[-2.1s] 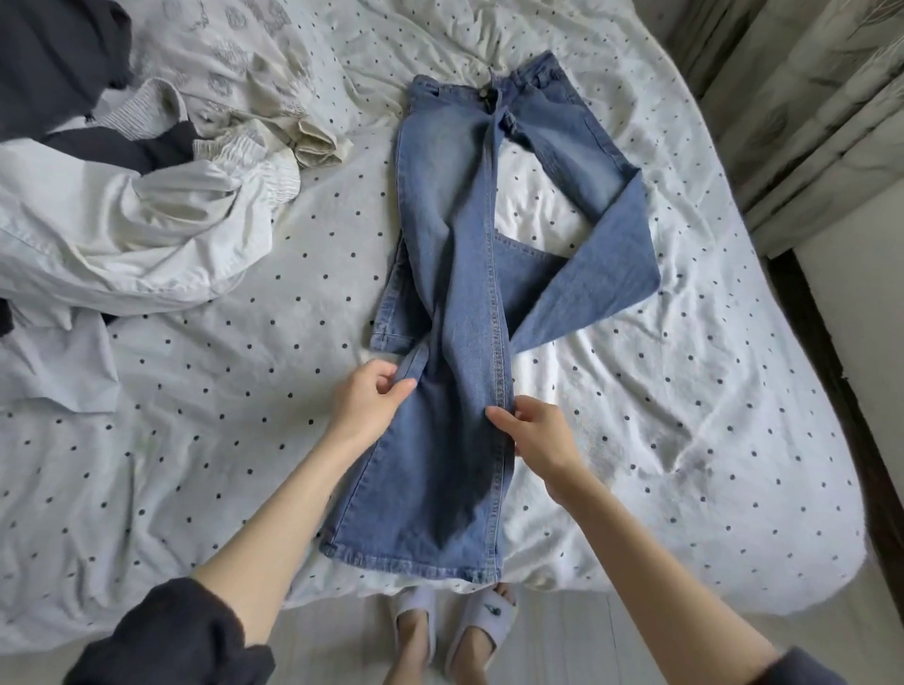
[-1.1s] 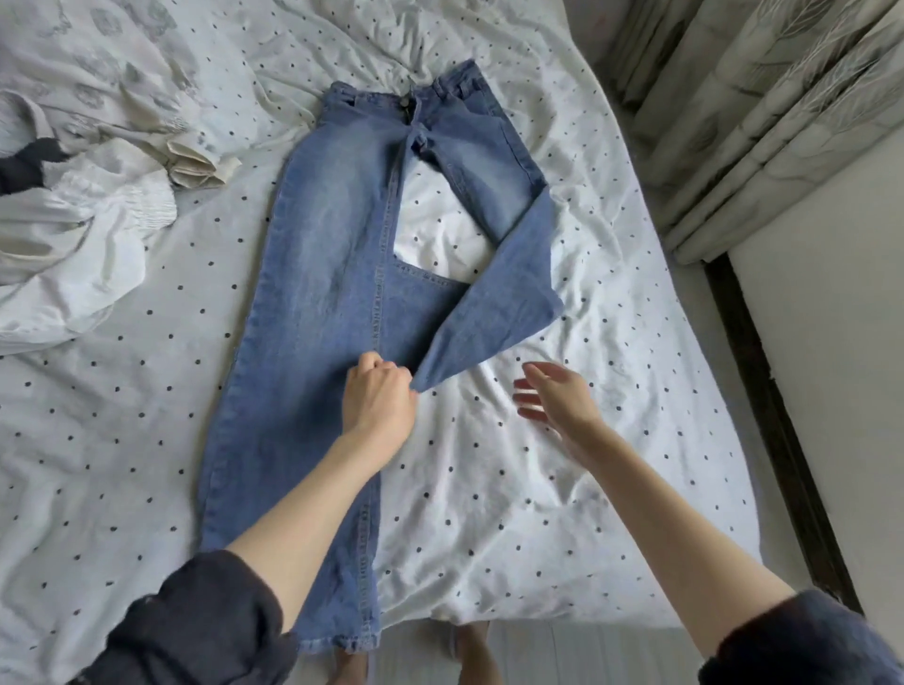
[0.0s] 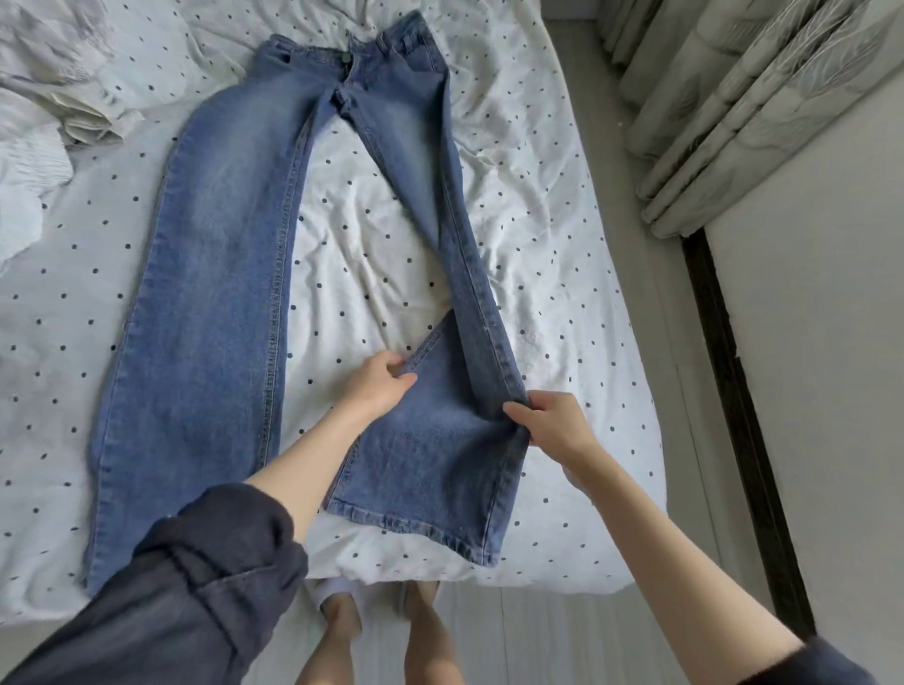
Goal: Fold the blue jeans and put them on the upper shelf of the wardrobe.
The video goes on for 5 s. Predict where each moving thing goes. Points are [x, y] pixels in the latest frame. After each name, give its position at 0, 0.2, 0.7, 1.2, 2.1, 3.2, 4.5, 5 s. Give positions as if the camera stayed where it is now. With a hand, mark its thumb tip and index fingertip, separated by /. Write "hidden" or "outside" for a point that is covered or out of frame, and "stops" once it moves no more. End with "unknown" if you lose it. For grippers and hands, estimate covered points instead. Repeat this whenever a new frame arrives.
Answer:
blue jeans: [275, 275] [267, 278] [354, 327] [322, 369] [244, 348] [389, 331] [402, 308] [402, 310]
left hand: [412, 372]/[404, 369] [388, 391]/[380, 403] [346, 423]/[317, 451] [330, 529]/[314, 524] [118, 543]/[92, 511] [444, 545]/[456, 482] [363, 567]/[354, 562] [334, 579]/[325, 579]
right hand: [509, 409]/[529, 425] [511, 412]/[528, 429] [505, 479]/[511, 500] [498, 553]/[515, 587] [286, 542]/[294, 497] [523, 468]/[493, 480] [484, 544]/[491, 555] [492, 561]/[509, 582]

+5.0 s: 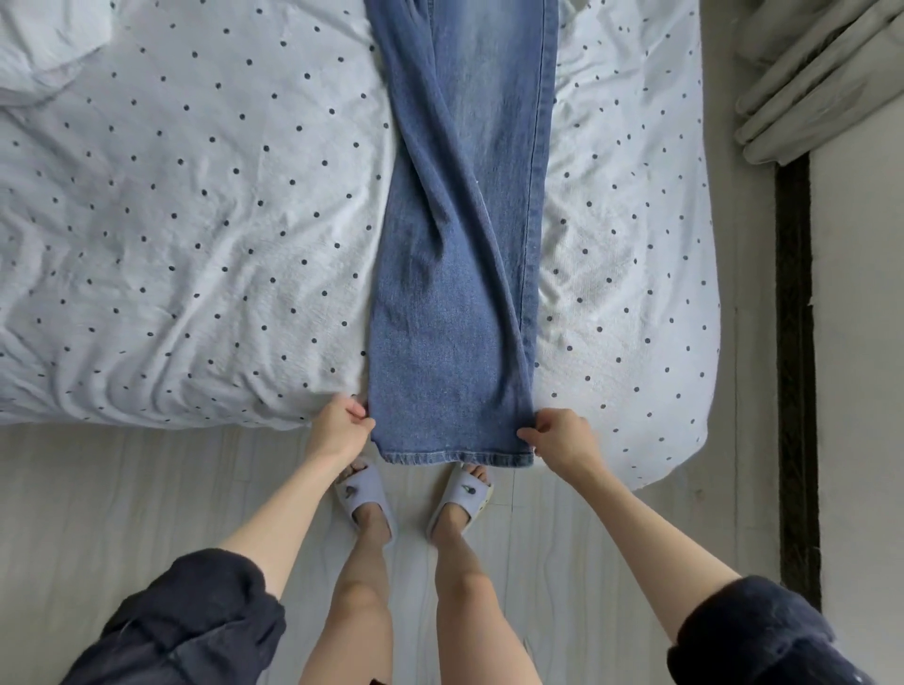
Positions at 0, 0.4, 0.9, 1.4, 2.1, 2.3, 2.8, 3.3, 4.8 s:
blue jeans: [463, 177] [466, 169] [466, 169] [464, 120] [474, 30] [486, 64] [483, 108] [478, 118] [481, 144]
left hand: [370, 422]/[363, 418] [361, 244]/[369, 234] outside outside outside outside outside [408, 8]/[413, 9] [422, 22]/[412, 24]
right hand: [523, 429]/[538, 445] [520, 269]/[520, 270] [428, 8]/[432, 2] outside outside outside [545, 1]/[553, 27] [533, 16]/[546, 52] [555, 73]/[556, 106]

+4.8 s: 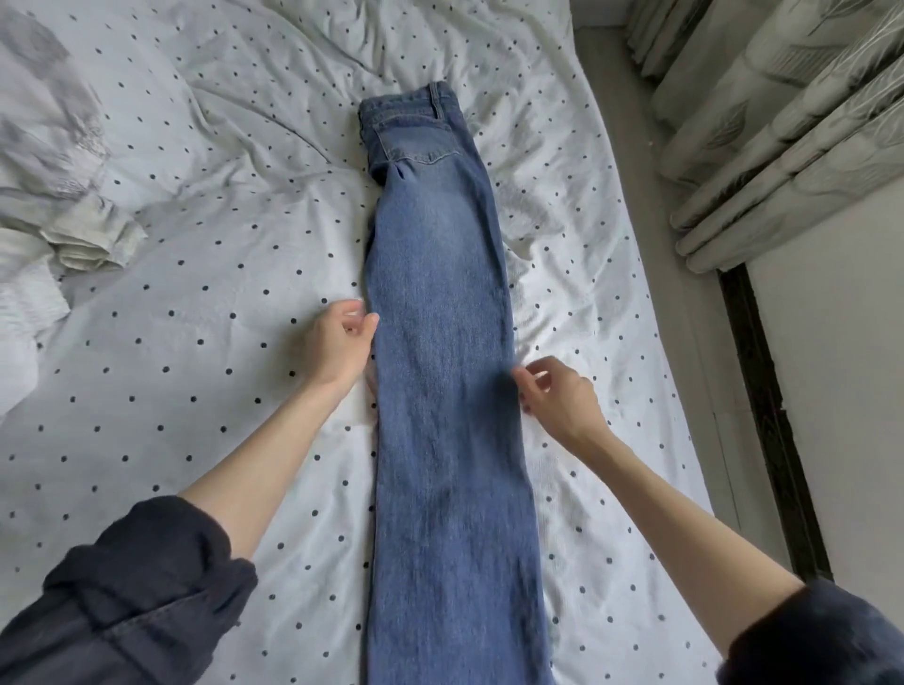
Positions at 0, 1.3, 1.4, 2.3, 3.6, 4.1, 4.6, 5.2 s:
blue jeans: [446, 374] [442, 230] [442, 249] [442, 325] [448, 449] [451, 503] [443, 493] [453, 363]
left hand: [372, 315]/[362, 306] [396, 107]/[378, 91] [402, 135]/[377, 129] [384, 297]/[385, 272] outside outside [334, 654]/[345, 684] [398, 660]/[429, 579]
right hand: [515, 362]/[520, 375] [475, 123]/[477, 129] [481, 133]/[493, 139] [467, 333]/[480, 309] outside outside outside outside/[509, 595]

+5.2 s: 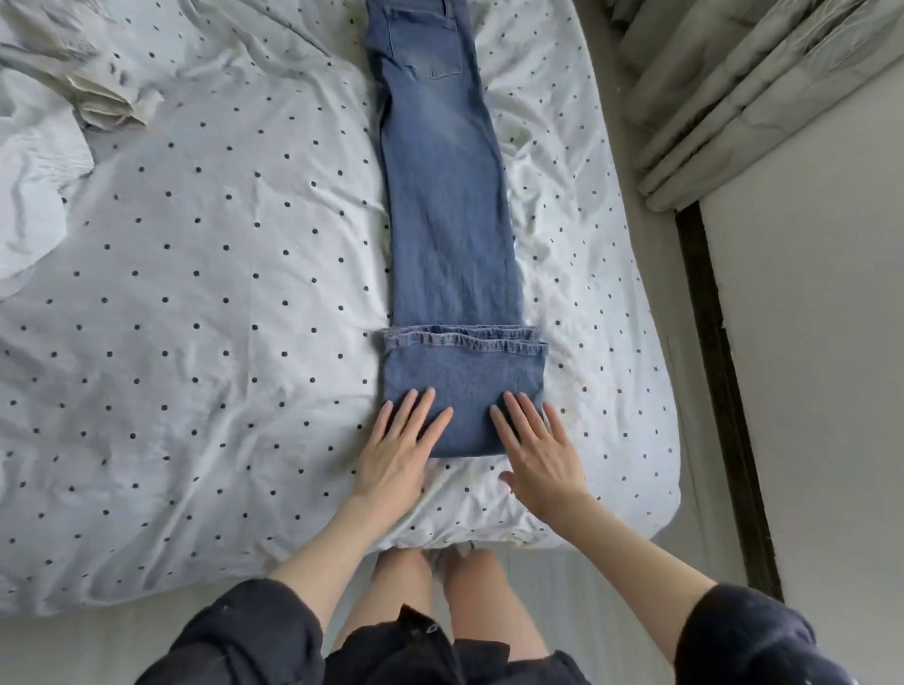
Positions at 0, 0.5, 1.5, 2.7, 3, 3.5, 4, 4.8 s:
blue jeans: [452, 247] [455, 245] [450, 170] [486, 197] [474, 166] [455, 181] [472, 142] [500, 251]
left hand: [414, 479]/[439, 416] [406, 455]/[427, 436] [413, 346]/[438, 284] [433, 328]/[437, 312] [416, 167]/[432, 151] [411, 300]/[434, 241] [423, 260]/[443, 239] [454, 238]/[463, 220]
right hand: [508, 501]/[505, 426] [531, 432]/[515, 425] [496, 336]/[484, 292] [567, 326]/[551, 322] [545, 158]/[522, 153] [492, 315]/[481, 253] [524, 246]/[514, 243] [545, 259]/[560, 249]

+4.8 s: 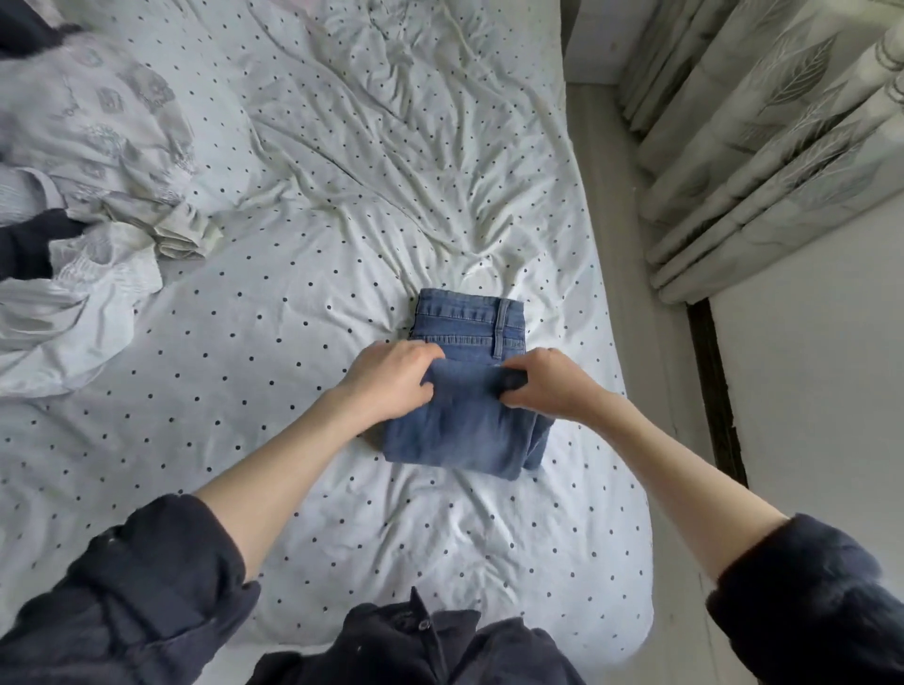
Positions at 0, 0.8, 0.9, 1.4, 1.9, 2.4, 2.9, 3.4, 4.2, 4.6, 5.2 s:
blue jeans: [466, 388] [465, 360] [464, 362] [465, 362] [463, 369] [458, 377] [454, 380] [481, 395] outside hidden hidden
left hand: [428, 376]/[439, 357] [457, 359]/[451, 324] [458, 358]/[455, 322] [460, 355]/[457, 322] [410, 391]/[376, 394] [395, 340]/[363, 343] [395, 381]/[395, 374] [417, 378]/[418, 370] outside unknown
right hand: [505, 397]/[516, 393] [471, 354]/[473, 329] [470, 358]/[476, 333] [471, 356]/[475, 330] [469, 329]/[475, 299] [506, 358]/[536, 363] [510, 366]/[511, 364] [560, 391]/[558, 388] outside unknown

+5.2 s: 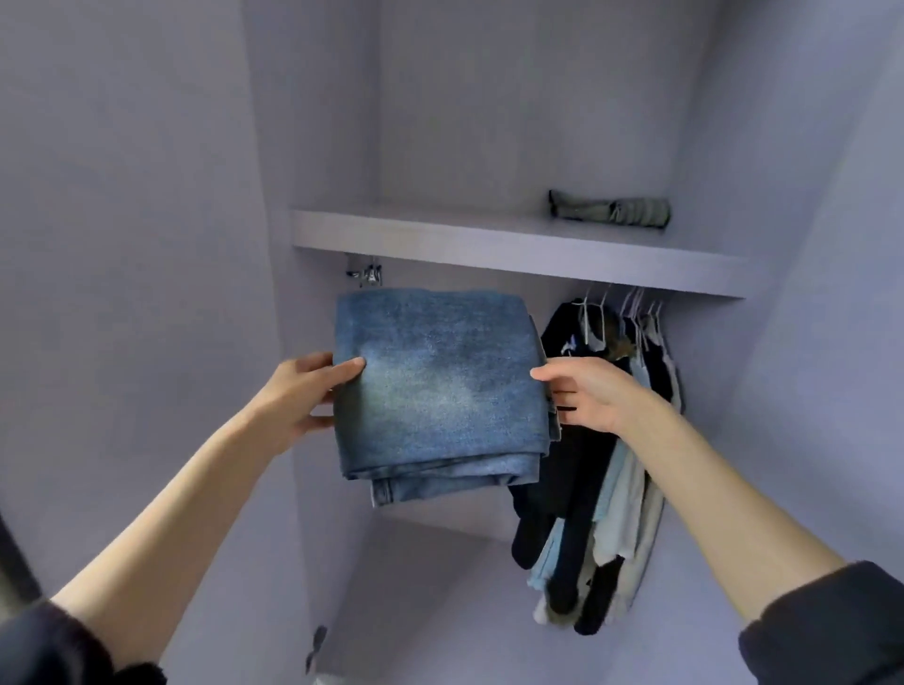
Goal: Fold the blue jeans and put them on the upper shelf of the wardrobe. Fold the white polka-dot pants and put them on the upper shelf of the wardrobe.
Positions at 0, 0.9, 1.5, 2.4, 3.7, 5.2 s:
blue jeans: [442, 390] [619, 201] [613, 215] [626, 205] hidden hidden
left hand: [363, 360]/[364, 367] [573, 182]/[565, 196] [611, 205]/[604, 200] [618, 209]/[613, 191] unknown
right hand: [528, 379]/[524, 373] [677, 199]/[683, 198] [626, 198]/[619, 205] [642, 200]/[636, 207] unknown

